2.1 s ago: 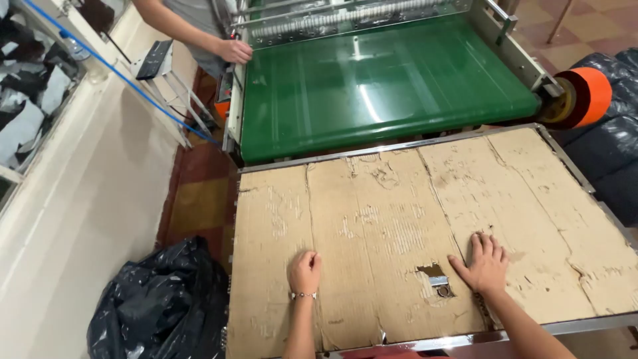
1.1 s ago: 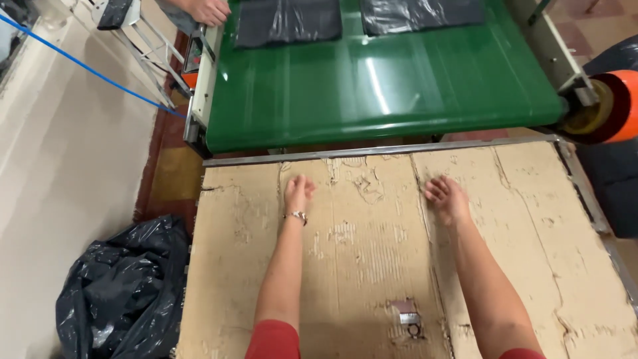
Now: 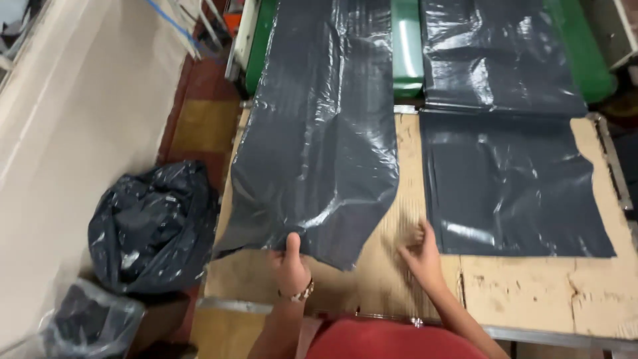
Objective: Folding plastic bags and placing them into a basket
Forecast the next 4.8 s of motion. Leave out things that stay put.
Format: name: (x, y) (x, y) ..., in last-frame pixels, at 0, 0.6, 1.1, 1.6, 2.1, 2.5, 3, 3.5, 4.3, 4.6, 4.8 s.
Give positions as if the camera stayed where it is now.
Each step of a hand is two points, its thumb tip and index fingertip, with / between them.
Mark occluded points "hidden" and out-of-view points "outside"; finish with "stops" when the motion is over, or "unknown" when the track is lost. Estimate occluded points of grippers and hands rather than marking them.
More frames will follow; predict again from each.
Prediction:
dark grey plastic bag: (319, 135) (322, 235) (328, 189) (327, 195) (330, 194) (340, 221) (336, 238) (334, 237) (368, 253) (345, 253) (349, 258)
left hand: (292, 237)/(290, 232) (276, 247)/(254, 227) (275, 259)/(263, 264) (279, 252)/(265, 249) (345, 216)/(332, 196) (250, 188)/(283, 187) (273, 212)/(255, 201) (318, 248)/(301, 218) (313, 221)/(323, 240) (301, 240)/(292, 235) (322, 237)/(312, 228)
right hand: (399, 244)/(420, 222) (414, 286)/(415, 274) (396, 221)/(408, 214) (405, 235)/(418, 228) (365, 141)/(369, 109) (385, 181)/(391, 179) (394, 265)/(395, 254) (346, 230)/(352, 202) (388, 283)/(381, 284) (433, 276)/(425, 268) (526, 239)/(530, 234)

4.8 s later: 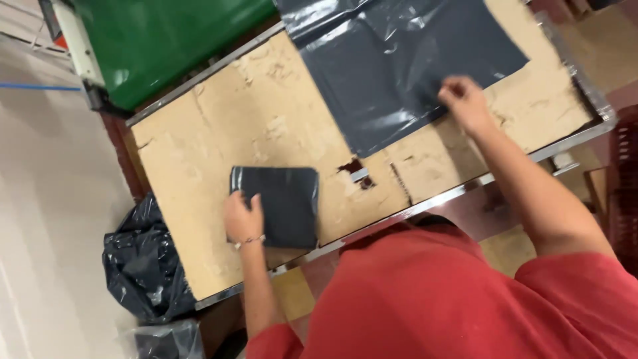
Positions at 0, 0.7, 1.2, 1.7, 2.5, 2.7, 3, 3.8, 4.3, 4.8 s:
dark grey plastic bag: (399, 65) (412, 20) (413, 26) (418, 4) (541, 79) (456, 42) (404, 47) (407, 56) (426, 85) (430, 89)
left hand: (258, 198)/(244, 196) (344, 119)/(341, 130) (343, 132)/(336, 120) (366, 134)/(367, 122) (401, 184)/(400, 187) (267, 75)/(297, 57) (348, 116)/(345, 122) (423, 79)/(403, 66) (303, 95)/(337, 92) (380, 134)/(361, 127)
right hand: (436, 92)/(440, 85) outside (488, 8)/outside outside outside outside outside outside (516, 47)/(509, 48) (520, 97)/(500, 77)

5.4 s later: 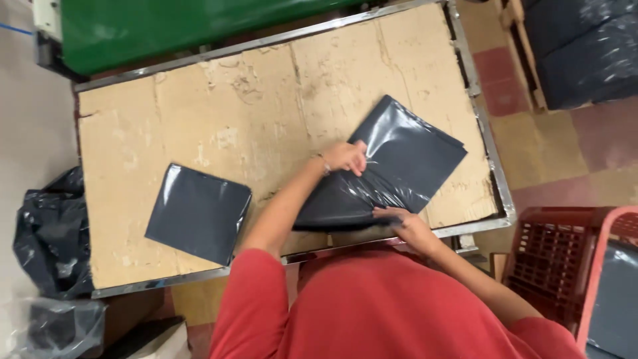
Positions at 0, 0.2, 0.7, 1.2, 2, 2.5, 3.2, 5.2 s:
dark grey plastic bag: (394, 170) (403, 154) (406, 150) (271, 189) (183, 205) (205, 213) (374, 260) hidden
left hand: (363, 147)/(369, 160) (346, 130)/(347, 141) (367, 131)/(351, 123) (213, 212)/(192, 198) (170, 208)/(138, 192) (176, 194)/(174, 190) (339, 255)/(328, 209) (237, 251)/(240, 242)
right hand: (390, 224)/(379, 219) (423, 183)/(414, 184) (432, 185)/(435, 180) (312, 191)/(314, 185) (198, 249)/(181, 229) (198, 261)/(190, 233) (410, 300)/(417, 297) (441, 183)/(459, 168)

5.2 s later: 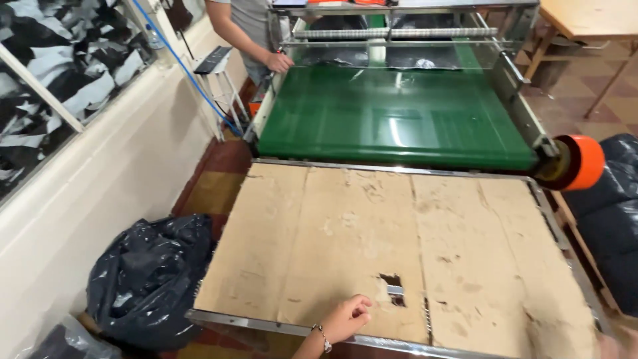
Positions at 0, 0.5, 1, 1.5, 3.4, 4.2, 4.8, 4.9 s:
dark grey plastic bag: (334, 55) (334, 55) (334, 55) (334, 55) (299, 142) (301, 215) (310, 220) (312, 222)
left hand: (367, 316)/(369, 310) (301, 252)/(302, 251) (303, 249)/(290, 260) (297, 249)/(286, 260) (292, 230)/(286, 225) (264, 208)/(262, 192) (258, 292)/(252, 296) (258, 295)/(252, 297)
right hand: (567, 315)/(585, 305) (424, 273)/(443, 259) stops

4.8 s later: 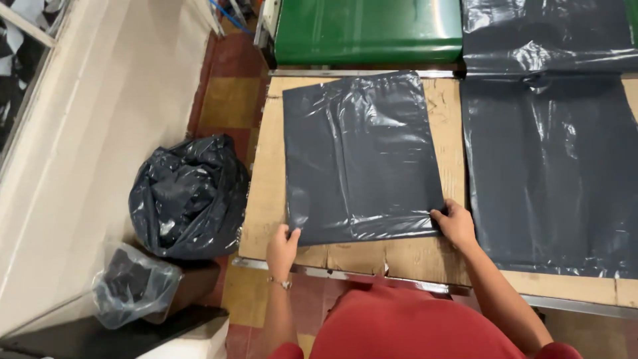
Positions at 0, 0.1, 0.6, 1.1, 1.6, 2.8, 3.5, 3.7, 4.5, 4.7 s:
dark grey plastic bag: (361, 160) (362, 162) (367, 155) (366, 148) (368, 198) (376, 226) (364, 216) stops
dark grey plastic bag: (550, 135) (550, 135) (550, 135) (550, 135) (550, 135) (550, 135) (550, 135) (548, 141) (620, 137) outside
left hand: (299, 230)/(292, 232) (299, 232)/(292, 233) (377, 184)/(366, 155) (318, 147)/(327, 145) (298, 162)/(292, 159) (361, 264)/(354, 257) (347, 207)/(335, 193) (465, 252)/(464, 222) (500, 239)/(509, 231) (506, 296)/(532, 282)
right hand: (431, 212)/(437, 208) (435, 211)/(440, 208) (406, 105)/(425, 87) (406, 100)/(413, 90) (431, 215)/(432, 208) (360, 285)/(356, 272) (562, 228)/(575, 222) (614, 217)/outside outside outside

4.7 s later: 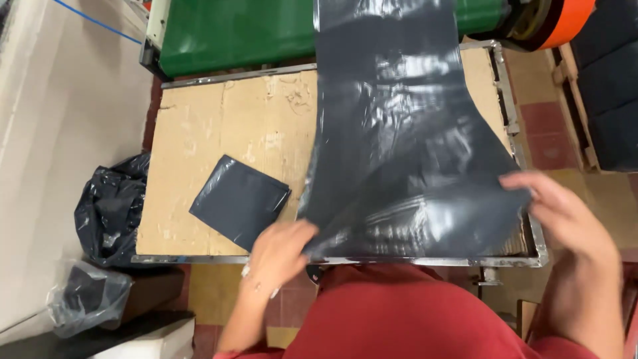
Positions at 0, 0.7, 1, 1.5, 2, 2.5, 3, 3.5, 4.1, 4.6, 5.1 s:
dark grey plastic bag: (404, 140) (392, 115) (386, 129) (387, 115) (393, 149) (394, 161) (410, 178) (435, 185) (418, 192) (239, 190) (233, 195)
left hand: (297, 249)/(315, 234) (322, 111)/(318, 102) (325, 130)/(323, 134) (387, 142)/(378, 117) (312, 127)/(346, 123) (320, 161)/(308, 151) (378, 245)/(371, 238) (391, 159)/(382, 167) (382, 192)/(378, 178) (205, 178)/(196, 166) (224, 196)/(206, 173)
right hand: (534, 205)/(507, 184) (473, 76)/(505, 82) (442, 81)/(453, 78) (435, 75)/(453, 70) (470, 126)/(465, 116) (485, 194)/(463, 177) (380, 233)/(375, 218) (455, 216)/(446, 217) (437, 226)/(445, 213) (267, 206)/(270, 197) (227, 244)/(222, 218)

